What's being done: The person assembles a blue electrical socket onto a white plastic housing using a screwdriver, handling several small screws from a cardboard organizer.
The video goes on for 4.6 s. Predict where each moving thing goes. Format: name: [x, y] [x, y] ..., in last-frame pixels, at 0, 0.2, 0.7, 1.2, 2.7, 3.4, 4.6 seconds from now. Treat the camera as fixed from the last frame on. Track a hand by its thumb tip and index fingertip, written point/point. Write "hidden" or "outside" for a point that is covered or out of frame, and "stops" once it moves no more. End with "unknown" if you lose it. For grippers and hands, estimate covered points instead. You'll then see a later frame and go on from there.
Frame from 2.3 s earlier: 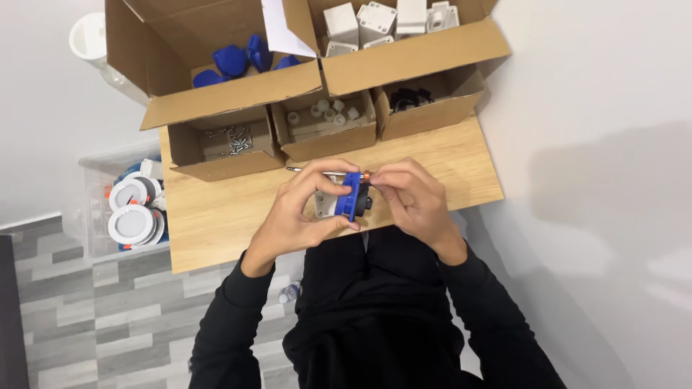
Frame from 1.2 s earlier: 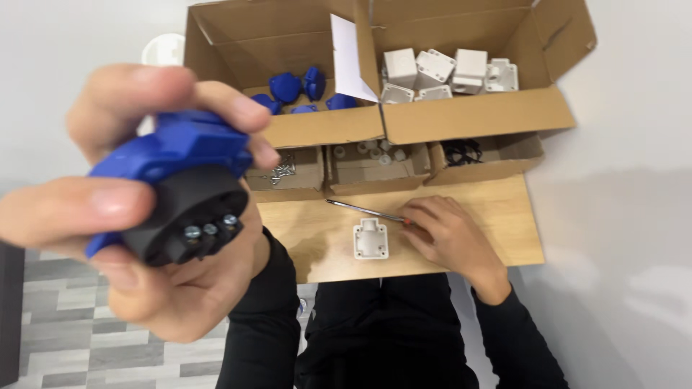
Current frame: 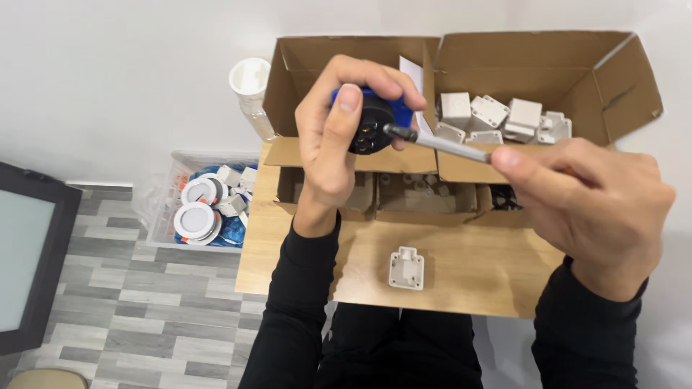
blue socket with black terminal back: [375, 120] [362, 113] [371, 120] [379, 113] [387, 126] [374, 130] [379, 133]
orange-handled screwdriver: [487, 158] [476, 154] [474, 155] [477, 144] [511, 160] [474, 168] [499, 174]
left hand: [353, 91]/[392, 96] [328, 72]/[372, 92] [354, 78]/[394, 100] [357, 65]/[399, 96] [355, 76]/[405, 109] [340, 98]/[390, 108] [342, 89]/[392, 113]
right hand: [516, 152]/[499, 159] [498, 145]/[481, 149] [511, 141]/[478, 152] [486, 138]/[473, 144] [543, 133]/[479, 158] [497, 148]/[462, 160] [540, 143]/[475, 169]

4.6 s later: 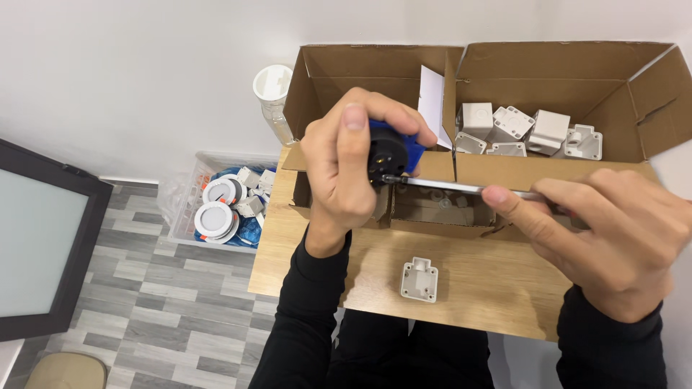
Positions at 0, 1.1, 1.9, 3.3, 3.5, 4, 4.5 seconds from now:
blue socket with black terminal back: [393, 152] [360, 111] [485, 168] [489, 161] [489, 163] [486, 168] [480, 170]
orange-handled screwdriver: [517, 194] [576, 141] [579, 173] [518, 218] [518, 221] [558, 231] [636, 147]
left hand: [356, 110]/[406, 132] [329, 96]/[370, 76] [515, 200]/[510, 124] [491, 141]/[526, 108] [492, 142]/[529, 115] [480, 121]/[524, 119] [471, 122]/[535, 127]
right hand: [562, 165]/[492, 188] [583, 143]/[604, 117] [553, 163]/[566, 127] [470, 183]/[511, 138] [468, 183]/[510, 140] [519, 211]/[517, 149] [582, 146]/[510, 154]

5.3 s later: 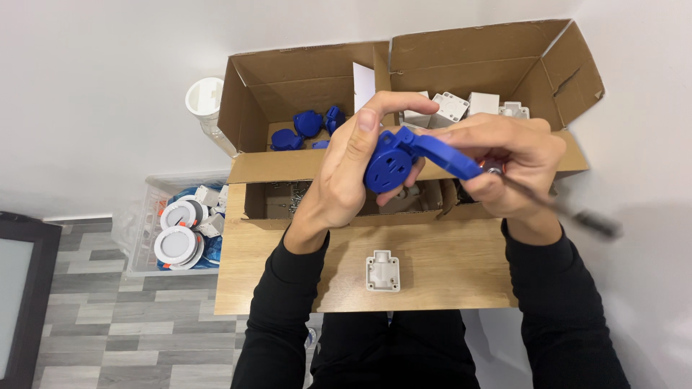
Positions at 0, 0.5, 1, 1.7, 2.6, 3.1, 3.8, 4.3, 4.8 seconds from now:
blue socket with black terminal back: [400, 160] [405, 171] [404, 180] [406, 176] [400, 153] [411, 160] [419, 154] [422, 148] [433, 154]
orange-handled screwdriver: [514, 186] [464, 218] [452, 227] [449, 225] [467, 221] [530, 194] [511, 196] [516, 195] [522, 201]
left hand: [372, 115]/[435, 112] [377, 121]/[439, 114] [383, 138]/[444, 120] [392, 152]/[440, 113] [402, 164]/[423, 99] [443, 185]/[420, 124] [408, 171]/[417, 121] [413, 183]/[407, 118] [430, 198]/[416, 117]
right hand: [475, 184]/[444, 136] [408, 217]/[434, 155] [394, 214]/[428, 169] [395, 207]/[428, 167] [416, 225]/[446, 150] [473, 168]/[449, 117] [458, 158]/[463, 128] [468, 170]/[462, 110] [463, 170]/[478, 121]

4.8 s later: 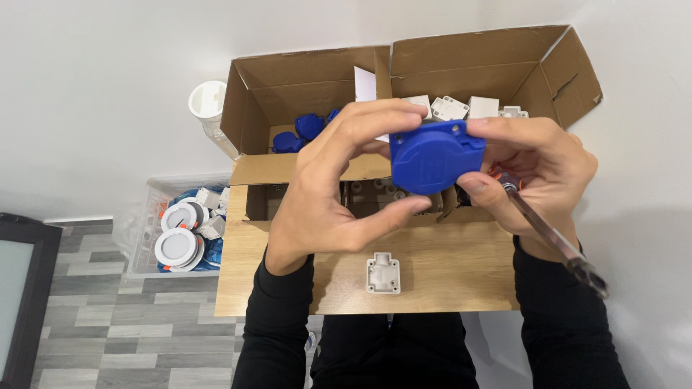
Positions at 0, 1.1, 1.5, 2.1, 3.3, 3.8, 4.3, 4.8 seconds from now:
blue socket with black terminal back: [434, 158] [432, 163] [427, 168] [430, 162] [423, 156] [421, 161] [422, 151] [416, 156]
left hand: [430, 201]/[417, 122] [433, 198]/[421, 122] [431, 207]/[423, 136] [438, 211]/[415, 111] [411, 179]/[417, 131] [416, 184]/[416, 125] [421, 185]/[414, 122] [410, 174]/[409, 112]
right hand: [463, 174]/[477, 126] [465, 167]/[467, 136] [462, 178]/[464, 136] [463, 177]/[473, 135] [465, 157]/[458, 113] [454, 166]/[459, 154] [458, 159]/[459, 119] [448, 172]/[456, 151]

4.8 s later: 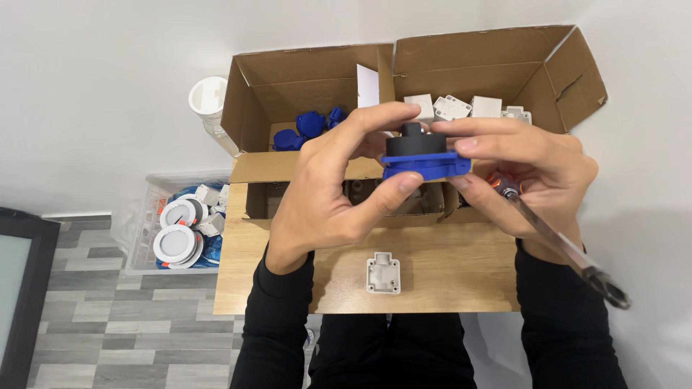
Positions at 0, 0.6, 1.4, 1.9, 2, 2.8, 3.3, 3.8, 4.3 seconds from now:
blue socket with black terminal back: [422, 157] [423, 157] [431, 161] [316, 85] [313, 81] [346, 130] [346, 130] [346, 130] hidden
orange-handled screwdriver: [524, 211] [531, 203] [533, 207] [430, 236] [410, 256] [415, 252] [466, 236] [466, 238] [647, 270]
white plastic housing: [383, 273] [383, 273] [383, 273] [383, 273] [383, 273] [379, 228] [444, 177] [449, 181] [383, 154]
left hand: [415, 175]/[415, 112] [427, 185]/[419, 128] [432, 204]/[420, 121] [328, 113]/[325, 51] [322, 107]/[320, 56] [336, 87]/[329, 77] [429, 211]/[431, 123] [410, 210]/[433, 124] [375, 184]/[394, 93]
right hand: [452, 173]/[462, 153] [464, 170]/[465, 120] [461, 166]/[474, 132] [398, 228]/[384, 204] [409, 264]/[374, 242] [399, 267]/[374, 209] [426, 204]/[444, 157] [414, 221]/[448, 162] [586, 253]/[576, 251]

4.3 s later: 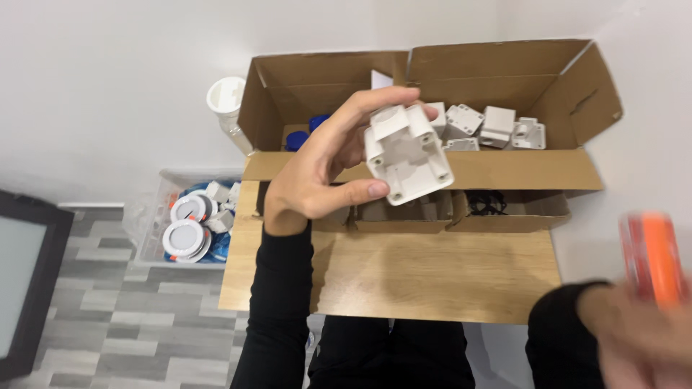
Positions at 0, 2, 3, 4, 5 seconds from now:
orange-handled screwdriver: [660, 292] [641, 201] [526, 226] [501, 175] [494, 171]
white plastic housing: [408, 153] [439, 164] [488, 163] [515, 158] [520, 158]
left hand: [390, 186]/[413, 97] [409, 205]/[412, 110] [469, 193]/[460, 149] [475, 173]/[480, 146] [474, 171]/[477, 145]
right hand: [596, 271]/[587, 268] [632, 212]/[625, 234] [474, 180]/[484, 118] [463, 168]/[452, 115] [461, 167]/[449, 119]

